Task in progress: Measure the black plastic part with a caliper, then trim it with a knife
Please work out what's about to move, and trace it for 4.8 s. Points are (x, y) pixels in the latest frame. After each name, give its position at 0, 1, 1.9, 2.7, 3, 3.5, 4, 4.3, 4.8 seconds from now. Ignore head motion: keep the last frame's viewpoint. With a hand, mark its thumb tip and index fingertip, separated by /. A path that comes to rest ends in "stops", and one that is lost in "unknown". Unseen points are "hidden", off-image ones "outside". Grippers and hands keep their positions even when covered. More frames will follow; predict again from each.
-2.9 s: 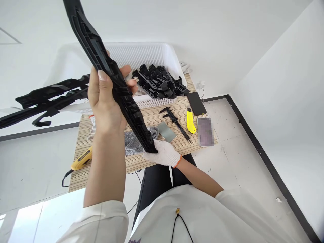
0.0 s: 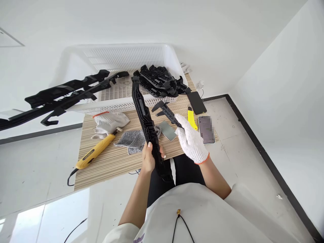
long black plastic part: (147, 125) (152, 125) (155, 125) (146, 124) (151, 125) (151, 125) (156, 125) (157, 126) (195, 118)
black caliper: (171, 116) hidden hidden (161, 88) (161, 99) (162, 94) (160, 91) (163, 95) (195, 99)
left hand: (151, 142)/(158, 142) (157, 144)/(159, 148) (158, 145)/(160, 146) (154, 146)/(158, 147) (155, 143)/(160, 143) (154, 143)/(159, 144) (156, 144)/(161, 145) (157, 145)/(161, 146) (192, 148)/(199, 147)

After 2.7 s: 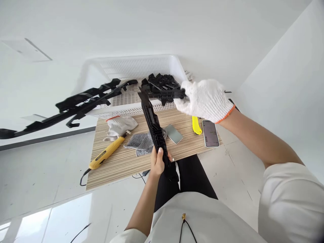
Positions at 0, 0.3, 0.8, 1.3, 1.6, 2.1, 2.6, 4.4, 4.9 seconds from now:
long black plastic part: (154, 127) (159, 128) (159, 128) (164, 128) (164, 129) (200, 121) (295, 165) hidden (198, 113)
black caliper: (170, 95) (167, 105) (167, 101) (166, 99) (168, 102) (200, 106) outside hidden (210, 84)
left hand: (162, 148)/(164, 149) (162, 145)/(166, 146) (162, 145)/(166, 146) (164, 146)/(168, 147) (164, 147)/(168, 148) (198, 150)/(204, 150) (217, 149)/(217, 138) (210, 148)/(212, 138) (193, 167)/(194, 172)
right hand: (179, 95)/(187, 91) (178, 106)/(183, 101) (168, 105)/(182, 97) (175, 103)/(176, 88) (174, 107)/(177, 94) (196, 125)/(198, 127) (301, 153)/(279, 136) unknown

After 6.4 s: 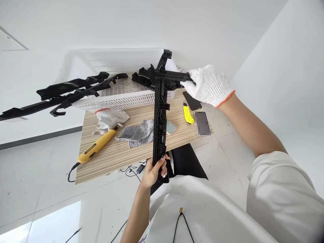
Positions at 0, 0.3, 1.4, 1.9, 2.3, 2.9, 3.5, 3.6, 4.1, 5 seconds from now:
long black plastic part: (160, 109) (154, 107) (244, 132) (243, 133) (242, 132) (239, 129) (160, 90) (160, 92) (175, 103) (178, 103)
black caliper: (177, 77) (209, 75) (257, 125) (255, 127) (253, 126) (251, 125) (196, 50) (198, 44) (191, 65) (197, 68)
left hand: (165, 155)/(167, 159) (162, 152)/(164, 156) (204, 131)/(205, 124) (199, 126)/(201, 120) (199, 129)/(203, 125) (200, 132)/(203, 122) (172, 143)/(175, 141) (170, 147)/(174, 145) (171, 154)/(176, 153) (171, 154)/(177, 154)
right hand: (178, 80)/(193, 84) (202, 93)/(212, 99) (238, 133)/(241, 132) (237, 134)/(240, 134) (236, 134)/(238, 133) (231, 133)/(234, 131) (195, 70)/(204, 72) (199, 61)/(207, 60) (204, 76)/(203, 64) (204, 77)/(211, 78)

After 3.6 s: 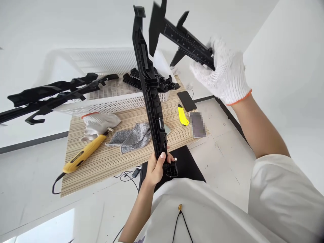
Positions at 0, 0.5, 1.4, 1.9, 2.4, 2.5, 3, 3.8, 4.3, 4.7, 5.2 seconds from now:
long black plastic part: (152, 95) (168, 105) (171, 105) (170, 101) (177, 102) (175, 104) (143, 101) (206, 86) (268, 120) (262, 123) (261, 126)
black caliper: (188, 45) (183, 66) (189, 69) (191, 58) (200, 60) (196, 65) (156, 54) (229, 56) (293, 121) (286, 123) (285, 127)
left hand: (163, 151)/(169, 149) (166, 159)/(171, 157) (166, 159)/(172, 158) (163, 160)/(170, 158) (167, 159)/(172, 158) (165, 159)/(171, 157) (146, 164)/(153, 163) (188, 140)/(193, 137) (194, 135)/(193, 128) (194, 135)/(194, 128) (202, 135)/(201, 127)
right hand: (190, 62)/(199, 60) (197, 77)/(196, 65) (197, 78)/(204, 80) (200, 69)/(205, 74) (207, 74)/(212, 81) (203, 77)/(209, 84) (169, 66)/(176, 75) (200, 88)/(211, 93) (255, 127)/(266, 131) (250, 131)/(263, 136) (253, 134)/(263, 138)

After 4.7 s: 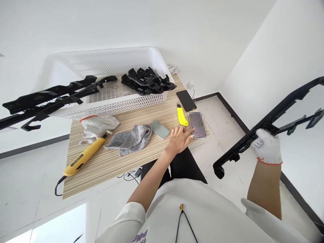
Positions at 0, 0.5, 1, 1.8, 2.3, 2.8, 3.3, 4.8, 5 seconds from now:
long black plastic part: (266, 124) (265, 127) (263, 128) (259, 130) (221, 109) (155, 117) (139, 124) stops
black caliper: (294, 124) (293, 128) (290, 128) (285, 130) (244, 101) (178, 73) (144, 83) (150, 90) (151, 91)
left hand: (194, 137)/(194, 129) (202, 136)/(201, 128) (202, 137)/(201, 128) (202, 137)/(199, 125) (199, 158)/(203, 153) (159, 168)/(166, 164) (144, 177)/(151, 173) stops
right hand: (252, 133)/(267, 138) (256, 136)/(267, 140) (253, 135)/(266, 141) (251, 133)/(263, 142) (212, 117)/(220, 121) (174, 88)/(190, 87) (158, 89)/(163, 75) (157, 97)/(166, 87) (160, 97)/(165, 87)

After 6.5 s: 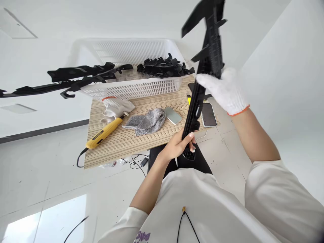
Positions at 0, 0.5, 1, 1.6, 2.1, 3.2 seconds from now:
long black plastic part: (199, 91) (293, 97) (285, 104) (274, 98) (212, 67) (167, 86)
black caliper: (215, 44) outside (314, 101) (303, 90) (237, 32) (181, 80)
left hand: (192, 131)/(196, 134) (204, 123)/(205, 119) (203, 120)/(204, 116) (200, 119)/(203, 115) (201, 135)/(201, 126) (173, 144)/(174, 142)
right hand: (197, 76)/(205, 83) (279, 106)/(297, 108) (274, 112)/(290, 118) (260, 108)/(276, 113) (210, 60)/(213, 75) (193, 82)/(197, 75)

